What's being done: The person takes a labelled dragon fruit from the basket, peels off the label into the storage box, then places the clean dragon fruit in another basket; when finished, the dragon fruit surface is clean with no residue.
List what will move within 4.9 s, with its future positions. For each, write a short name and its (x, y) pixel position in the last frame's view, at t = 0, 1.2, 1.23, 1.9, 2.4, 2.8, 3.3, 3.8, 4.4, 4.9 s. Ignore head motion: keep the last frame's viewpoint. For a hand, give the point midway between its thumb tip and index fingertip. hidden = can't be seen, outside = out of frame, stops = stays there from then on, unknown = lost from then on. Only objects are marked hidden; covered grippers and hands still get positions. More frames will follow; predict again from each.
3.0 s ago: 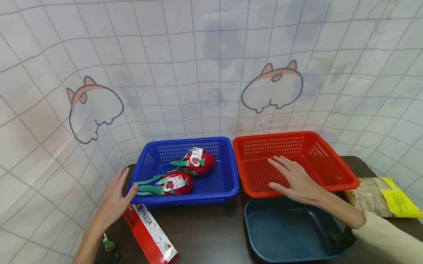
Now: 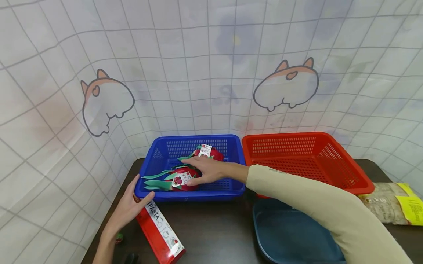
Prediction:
red dragon fruit with green tips: (182, 180) (183, 180) (183, 181) (184, 180) (183, 180) (183, 181) (183, 180) (183, 176) (188, 167) (196, 173)
white and red fruit label: (182, 179) (181, 180) (181, 180) (182, 180) (181, 179) (183, 180) (182, 179) (179, 174) (184, 162) (192, 165)
right hand: (185, 170) (179, 176) (179, 175) (182, 173) (181, 174) (184, 175) (184, 173) (182, 168) (186, 157) (196, 159)

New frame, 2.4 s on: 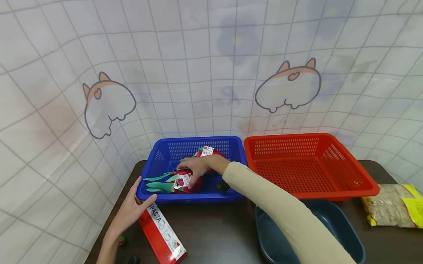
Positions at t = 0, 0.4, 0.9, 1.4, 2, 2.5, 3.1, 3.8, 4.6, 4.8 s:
red dragon fruit with green tips: (185, 182) (185, 182) (185, 182) (185, 178) (189, 169) (198, 175) (216, 208) (222, 228) (220, 234) (220, 235)
white and red fruit label: (183, 181) (184, 182) (184, 181) (180, 176) (185, 164) (193, 167) (213, 200) (218, 220) (216, 226) (216, 227)
right hand: (182, 176) (185, 176) (186, 175) (183, 170) (188, 158) (197, 161) (215, 188) (220, 208) (219, 217) (219, 217)

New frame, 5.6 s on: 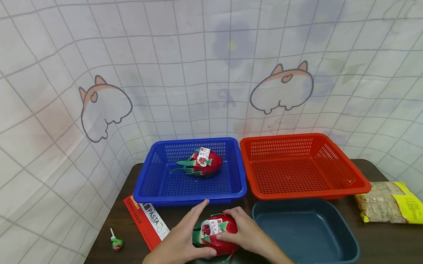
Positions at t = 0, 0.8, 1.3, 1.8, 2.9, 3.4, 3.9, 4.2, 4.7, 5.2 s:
white and red fruit label: (212, 228) (212, 227) (212, 227) (211, 227) (209, 229) (210, 227) (225, 212) (252, 215) (280, 226) (281, 233)
left hand: (211, 216) (218, 225) stops
right hand: (218, 220) (218, 222) (208, 223) (207, 222) (210, 217) (208, 214) (225, 202) (250, 206) (274, 216) (274, 225)

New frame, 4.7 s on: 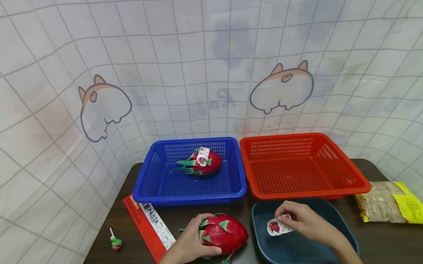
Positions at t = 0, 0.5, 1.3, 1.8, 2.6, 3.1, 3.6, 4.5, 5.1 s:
right hand: (274, 216) (274, 225) (275, 229) (276, 230) (286, 216) (316, 191) (357, 170) (348, 176) (349, 177)

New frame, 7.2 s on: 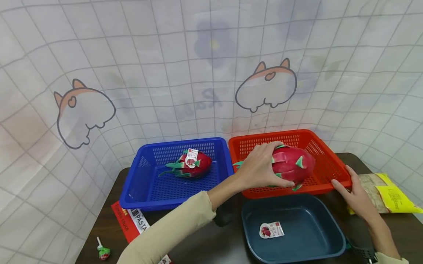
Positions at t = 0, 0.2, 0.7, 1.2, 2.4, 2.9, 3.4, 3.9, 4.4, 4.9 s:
red dragon fruit with green tips: (288, 164) (292, 156) (287, 149) (276, 154) (269, 158) (272, 165) stops
left hand: (284, 162) (290, 154) (288, 147) (277, 150) (271, 152) (276, 152) (277, 159) (268, 178) (246, 178) (224, 178)
right hand: (335, 171) (334, 172) (335, 172) (336, 172) (335, 172) (336, 171) (337, 169) (317, 168) (285, 173) (266, 171)

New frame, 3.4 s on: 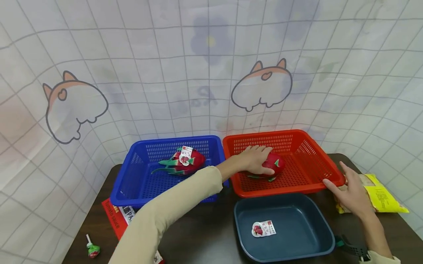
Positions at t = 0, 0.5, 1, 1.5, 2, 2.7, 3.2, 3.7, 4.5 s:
left hand: (271, 159) (262, 177) (240, 177) (218, 176) unknown
right hand: (328, 169) (310, 167) (279, 172) (260, 171) (243, 172) (219, 160) (201, 148) (190, 141) (183, 150)

